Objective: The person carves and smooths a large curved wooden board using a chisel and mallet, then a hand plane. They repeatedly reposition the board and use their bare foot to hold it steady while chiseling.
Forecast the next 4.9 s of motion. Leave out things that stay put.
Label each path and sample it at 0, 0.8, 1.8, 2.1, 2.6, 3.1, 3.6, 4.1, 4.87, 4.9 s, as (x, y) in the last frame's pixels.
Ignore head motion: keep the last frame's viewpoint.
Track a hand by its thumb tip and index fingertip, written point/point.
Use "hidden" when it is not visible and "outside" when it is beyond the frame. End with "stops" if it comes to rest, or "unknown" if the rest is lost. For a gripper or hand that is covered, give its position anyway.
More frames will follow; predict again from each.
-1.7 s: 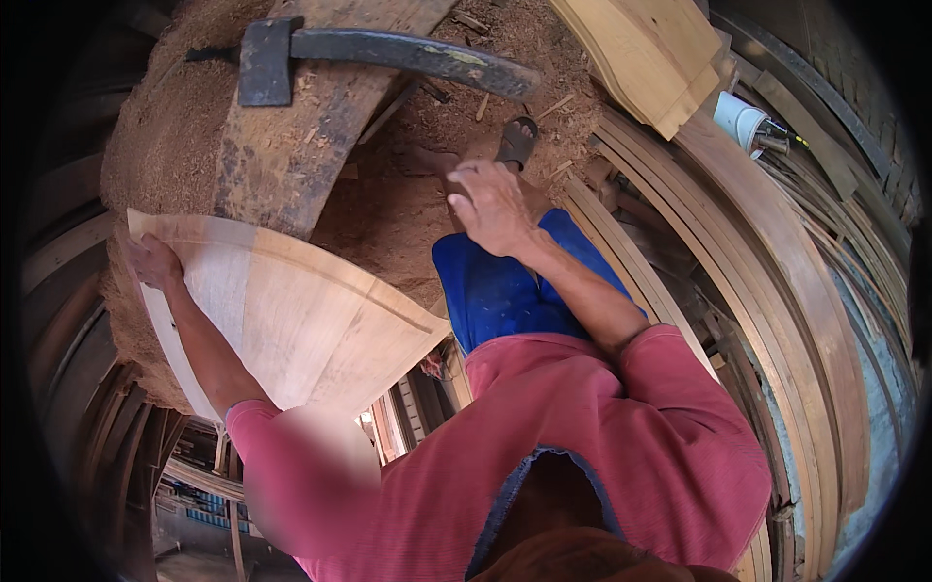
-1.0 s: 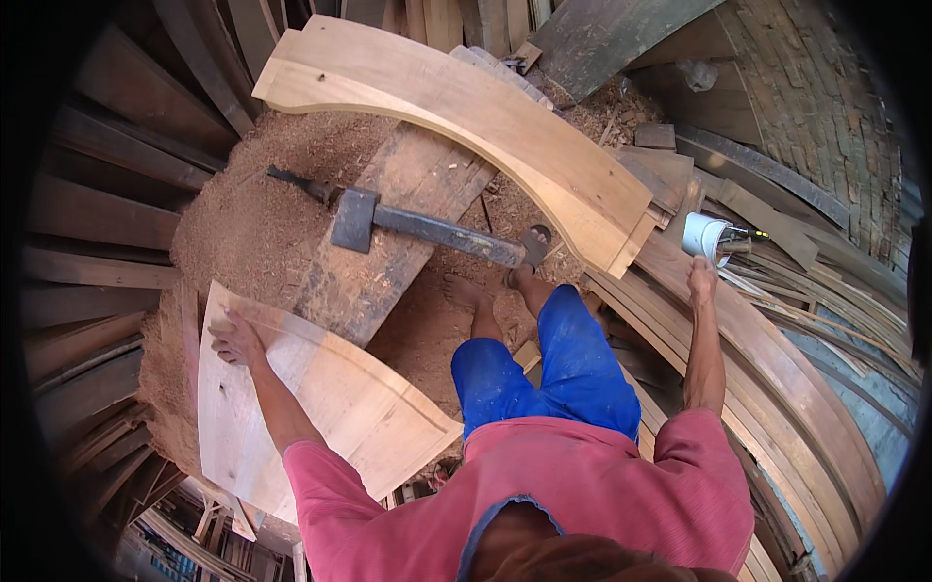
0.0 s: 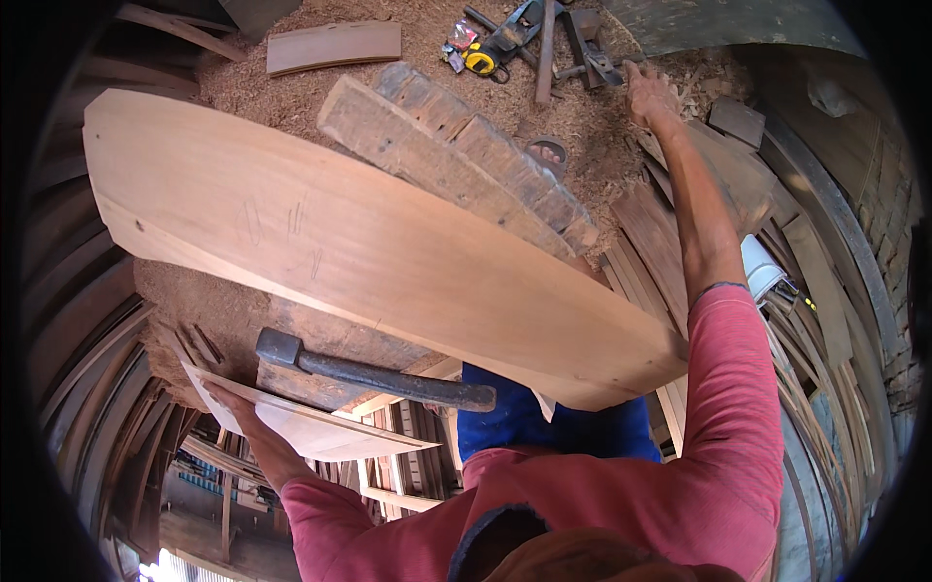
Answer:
large pale wooden board: (299, 422) (312, 429) (294, 427) (278, 427) (273, 426) (272, 424) (271, 420) stops
hand plane with crossbar handle: (593, 51) hidden (790, 106) (676, 532) (235, 377) (247, 388) (203, 349) (206, 352) (193, 339) (192, 343)
left hand: (200, 377)/(209, 366) (211, 394)/(221, 387) (214, 370)/(203, 374) (211, 356)/(193, 352) (194, 353)/(189, 349) stops
right hand: (639, 94)/(632, 62) (658, 126)/(665, 100) (809, 124)/(796, 105) (704, 449)/(837, 308) (258, 398)/(209, 366) (259, 396)/(214, 370) (227, 375)/(184, 353) (230, 378)/(189, 355) (212, 369)/(174, 346) (217, 373)/(179, 350)

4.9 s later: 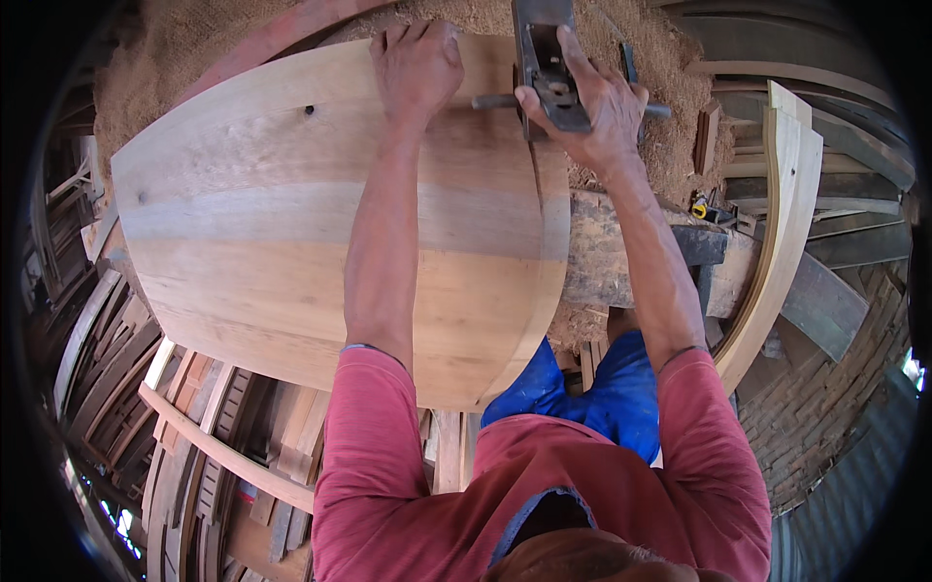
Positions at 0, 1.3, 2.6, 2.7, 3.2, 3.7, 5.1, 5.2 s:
hand plane with crossbar handle: (552, 64) (560, 119) (565, 189) (567, 237) (574, 199) (561, 110) (555, 179) (555, 177)
left hand: (446, 45)/(447, 34) (443, 43)/(442, 32) (440, 46)/(438, 34) (441, 46)/(439, 32) (443, 43)/(436, 22) (451, 43)/(444, 24) (338, 240)/(289, 255) (324, 335)/(309, 353)
right hand: (525, 113)/(566, 47) (540, 150)/(574, 80) (544, 216)/(559, 158) (546, 241)/(561, 184) (547, 228)/(566, 172) (538, 158)/(562, 109) (537, 215)/(556, 162) (537, 216)/(554, 163)

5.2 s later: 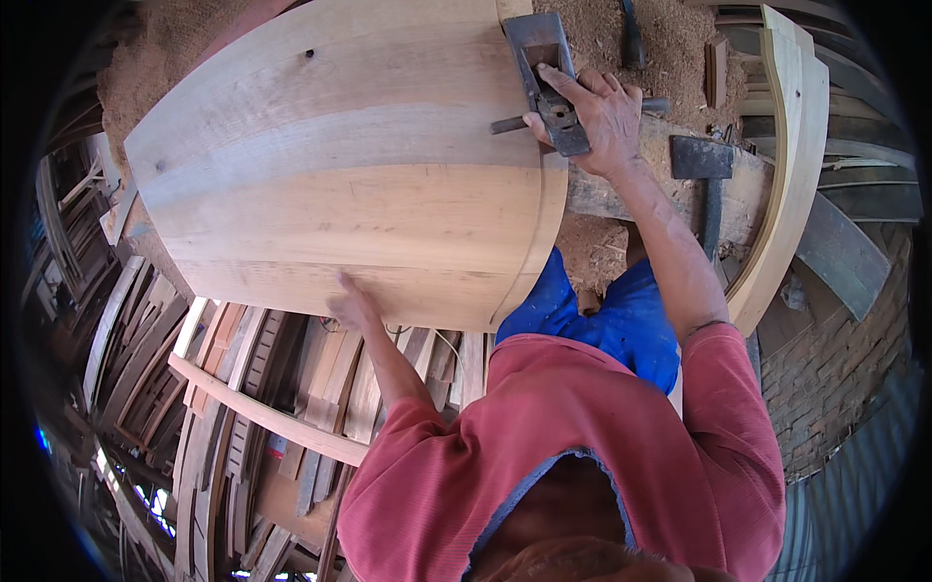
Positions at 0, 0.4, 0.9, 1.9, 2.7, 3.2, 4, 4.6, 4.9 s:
large pale wooden board: (347, 160) (348, 167) (357, 201) (341, 166) (352, 151) (360, 140) (370, 144) (326, 132) (315, 131)
hand plane with crossbar handle: (548, 84) (552, 65) (583, 120) (556, 189) (523, 281) (584, 274) (628, 208) stops
left hand: (342, 268)/(329, 289) (384, 318)/(404, 289) (385, 286)/(401, 261) (444, 87)/(415, 43) unknown
right hand: (533, 121)/(546, 72) (533, 103)/(546, 54) (577, 174)/(602, 125) (533, 255)/(573, 227) (515, 313)/(540, 288) (594, 292)/(593, 284) (623, 262)/(626, 259) (552, 298)/(529, 271) (522, 282)/(512, 259)

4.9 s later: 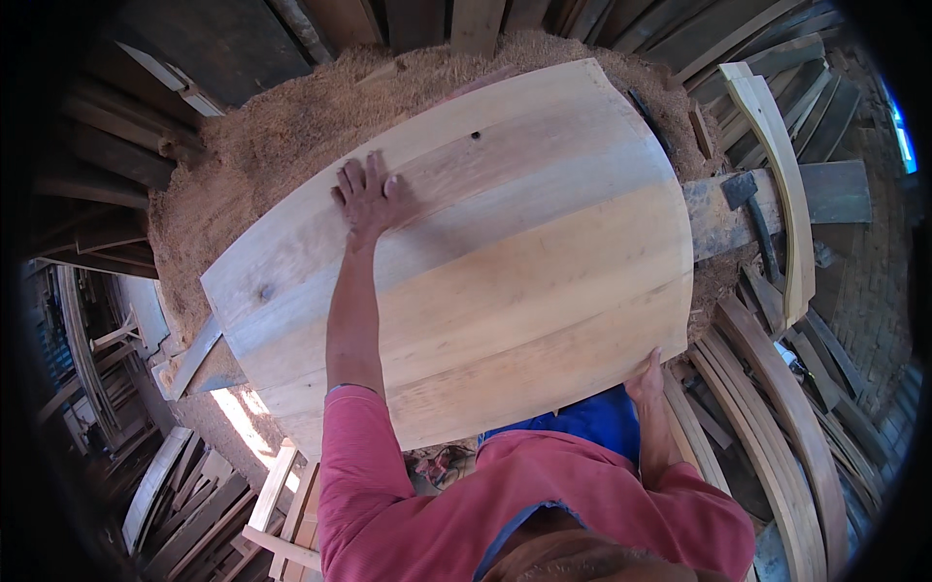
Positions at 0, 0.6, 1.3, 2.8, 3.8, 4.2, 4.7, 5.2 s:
large pale wooden board: (466, 259) (466, 255) (416, 274) (501, 176) (622, 195) (579, 179) (594, 227) (685, 344)
left hand: (394, 180)/(371, 155) (345, 158)/(329, 175) (366, 117)/(339, 119) (129, 71)/(122, 118) unknown
right hand: (659, 347)/(640, 337) (662, 350)/(643, 341) (628, 353)/(603, 347) (623, 314)/(589, 294) (665, 298)/(639, 263) (655, 245)/(616, 226) (663, 241)/(642, 241) unknown

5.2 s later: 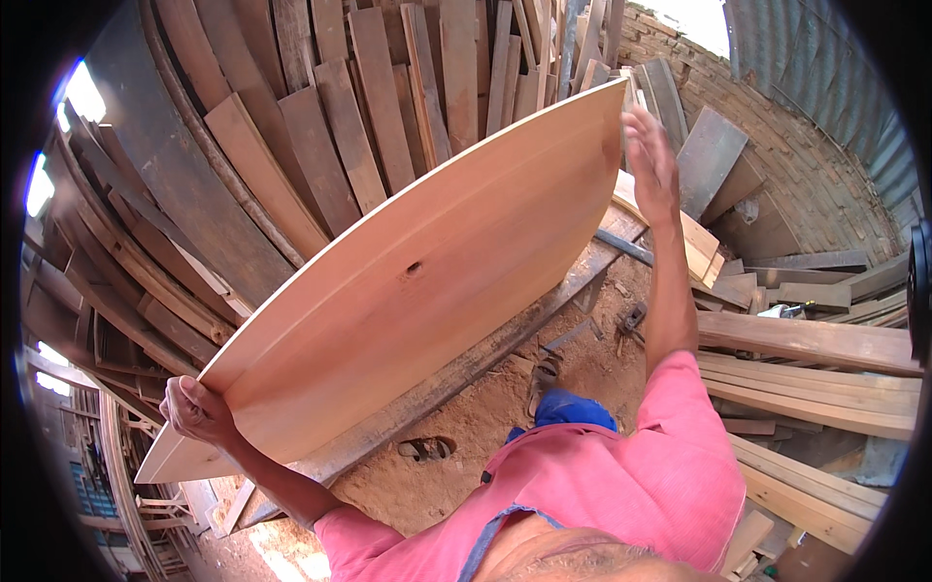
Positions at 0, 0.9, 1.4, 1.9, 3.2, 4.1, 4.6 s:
large pale wooden board: (415, 298) (557, 326) (574, 361) (533, 408) (486, 404) (482, 365) (490, 332)
left hand: (182, 376)/(193, 395) (299, 484)/(268, 504) (342, 557)/(273, 540) (391, 562)/(329, 554) (500, 500)/(493, 491) (505, 444)/(521, 440) (559, 309)/(543, 289)
right hand: (629, 139)/(632, 117) (651, 245)/(638, 240) (657, 271)/(641, 266) (652, 258)/(629, 273) (586, 292)/(582, 300) (610, 331)/(606, 333) (602, 330)/(601, 336)

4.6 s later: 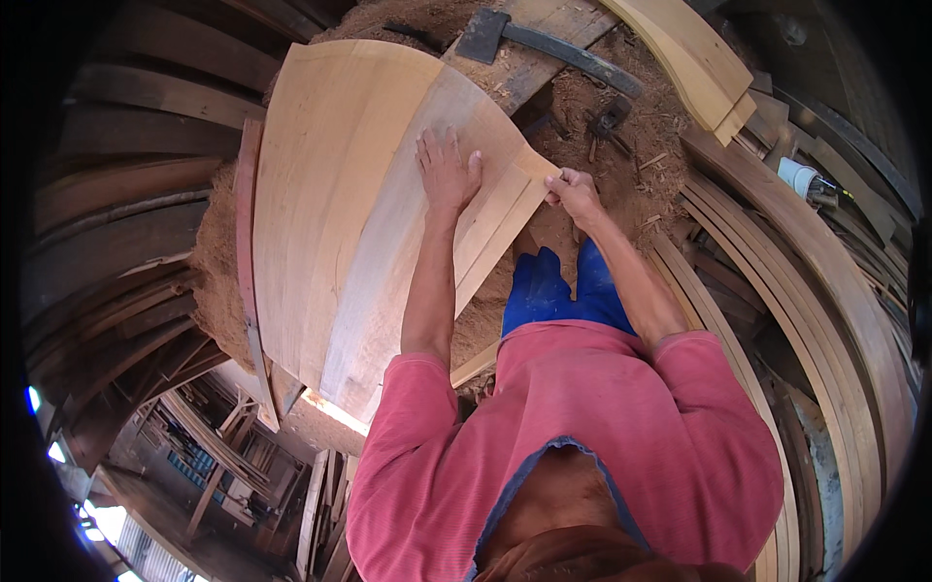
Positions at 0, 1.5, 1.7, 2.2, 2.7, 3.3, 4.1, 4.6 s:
large pale wooden board: (379, 218) (410, 151) (413, 149) (424, 146) (416, 137) (367, 162) (354, 180) (370, 177)
left hand: (472, 157)/(444, 130) (439, 138)/(415, 107) (441, 137)/(415, 107) (438, 138)/(413, 109) (447, 139)/(425, 106) (465, 138)/(442, 104) (484, 138)/(462, 102) (473, 132)/(449, 101)
right hand: (546, 177)/(546, 183) (614, 210)/(612, 212) (607, 201)/(605, 203) (594, 185)/(593, 187) (583, 168)/(585, 161) (509, 83)/(518, 75) (463, 45)/(468, 39) (445, 17)/(454, 11)

